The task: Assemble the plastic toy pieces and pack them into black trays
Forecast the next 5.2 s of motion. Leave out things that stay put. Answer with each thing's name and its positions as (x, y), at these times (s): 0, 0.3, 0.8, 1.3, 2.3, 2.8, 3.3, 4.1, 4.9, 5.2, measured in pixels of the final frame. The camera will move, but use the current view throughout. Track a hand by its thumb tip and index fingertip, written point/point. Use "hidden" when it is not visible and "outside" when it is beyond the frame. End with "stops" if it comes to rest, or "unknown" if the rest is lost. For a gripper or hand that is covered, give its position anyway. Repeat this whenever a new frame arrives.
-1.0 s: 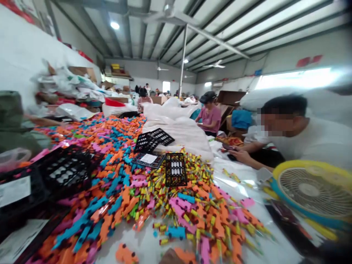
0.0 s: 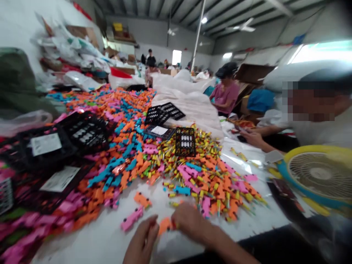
pink toy car: (132, 219) (131, 221) (128, 224) (126, 220) (115, 233) stops
orange toy car: (143, 199) (143, 199) (143, 199) (139, 203) (151, 222) (160, 246) hidden hidden hidden hidden
yellow pen insert: hidden hidden (156, 206) (152, 207) (162, 217) (168, 246) hidden hidden hidden hidden
right hand: (174, 222)/(172, 222) (186, 186)/(183, 183) (154, 205)/(153, 207) (145, 214)/(147, 207) (161, 220)/(156, 217) (162, 251)/(167, 248) (176, 187)/(173, 181) (173, 192)/(167, 191) (163, 189)/(160, 190) (160, 194)/(160, 192)

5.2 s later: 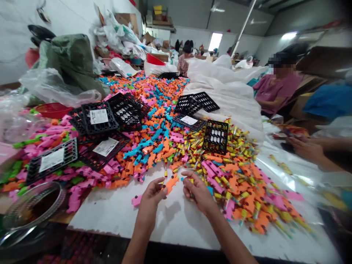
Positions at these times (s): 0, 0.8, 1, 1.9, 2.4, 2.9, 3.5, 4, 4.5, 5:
pink toy car: (137, 200) (137, 200) (137, 200) (137, 200) (137, 200) (137, 200) (150, 195) (154, 191) (162, 192) (169, 205)
orange toy car: (171, 183) (170, 186) (170, 194) (167, 199) (170, 205) (174, 210) hidden hidden hidden hidden
yellow pen insert: (190, 192) (186, 198) (191, 197) (177, 198) hidden hidden hidden hidden hidden hidden
left hand: (168, 187)/(165, 180) (173, 190)/(173, 185) (171, 197)/(160, 182) (170, 202)/(169, 202) unknown
right hand: (186, 178)/(184, 176) (176, 198)/(177, 197) (178, 199)/(179, 200) (179, 203)/(173, 202) unknown

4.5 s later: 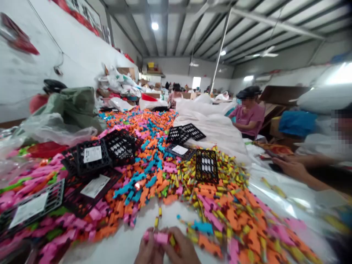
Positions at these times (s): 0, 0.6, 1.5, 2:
pink toy car: (157, 238) (165, 256) (171, 260) outside
yellow pen insert: hidden (187, 247) (182, 257) outside
left hand: (156, 211)/(158, 208) (165, 261)/(168, 253) (172, 258)/(175, 259) (169, 258)/(171, 260)

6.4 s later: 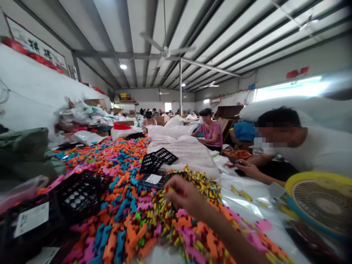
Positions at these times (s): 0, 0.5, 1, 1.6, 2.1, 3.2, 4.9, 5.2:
yellow pen insert: (168, 191) outside outside hidden hidden hidden hidden hidden
right hand: (167, 193)/(166, 188) outside outside outside (190, 262)/(186, 250) outside outside outside

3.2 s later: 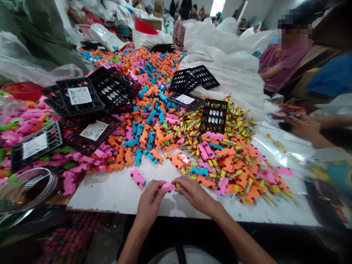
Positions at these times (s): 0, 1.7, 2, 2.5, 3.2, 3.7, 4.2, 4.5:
blue toy car: (152, 158) (153, 161) (152, 165) (148, 164) (151, 177) (158, 180) (160, 182) (166, 201)
yellow pen insert: hidden hidden hidden hidden (168, 171) (171, 174) (171, 180) (175, 202)
left hand: (167, 188)/(168, 186) (147, 164)/(154, 157) (150, 168)/(153, 165) (151, 169)/(151, 166) (156, 178)/(157, 175) (162, 181)/(164, 178) (163, 183)/(164, 182) (169, 196)/(168, 201)
right hand: (176, 189)/(172, 187) (167, 158)/(161, 153) (166, 158)/(160, 156) (163, 158)/(160, 159) (166, 173)/(163, 169) (172, 178)/(167, 175) (173, 181)/(166, 179) (176, 203)/(172, 199)

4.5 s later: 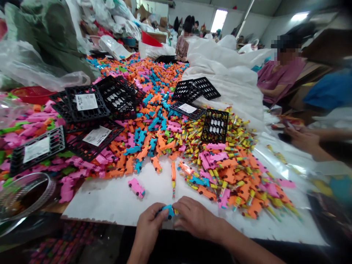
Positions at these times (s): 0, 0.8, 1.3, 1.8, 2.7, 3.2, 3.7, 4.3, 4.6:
blue toy car: (168, 211) (235, 198) stops
orange toy car with yellow pen tip: (173, 172) (165, 172) (160, 177) (161, 183) (160, 186) (160, 186) hidden hidden hidden
yellow pen insert: hidden hidden hidden hidden hidden (175, 184) (222, 168) (147, 194) (155, 204)
left hand: (170, 206)/(169, 211) (170, 183)/(170, 174) (168, 186)/(166, 175) (159, 191)/(164, 182) (156, 190)/(156, 182) (144, 193)/(142, 184) (143, 190)/(135, 180) (132, 192)/(129, 185) (149, 188)/(147, 183)
right hand: (177, 214)/(173, 209) (193, 155)/(187, 148) (188, 165)/(177, 154) (184, 180)/(180, 178) (176, 163)/(182, 165) (177, 187)/(174, 184) (222, 170)/(221, 168) (144, 194)/(147, 191) (150, 208)/(149, 201)

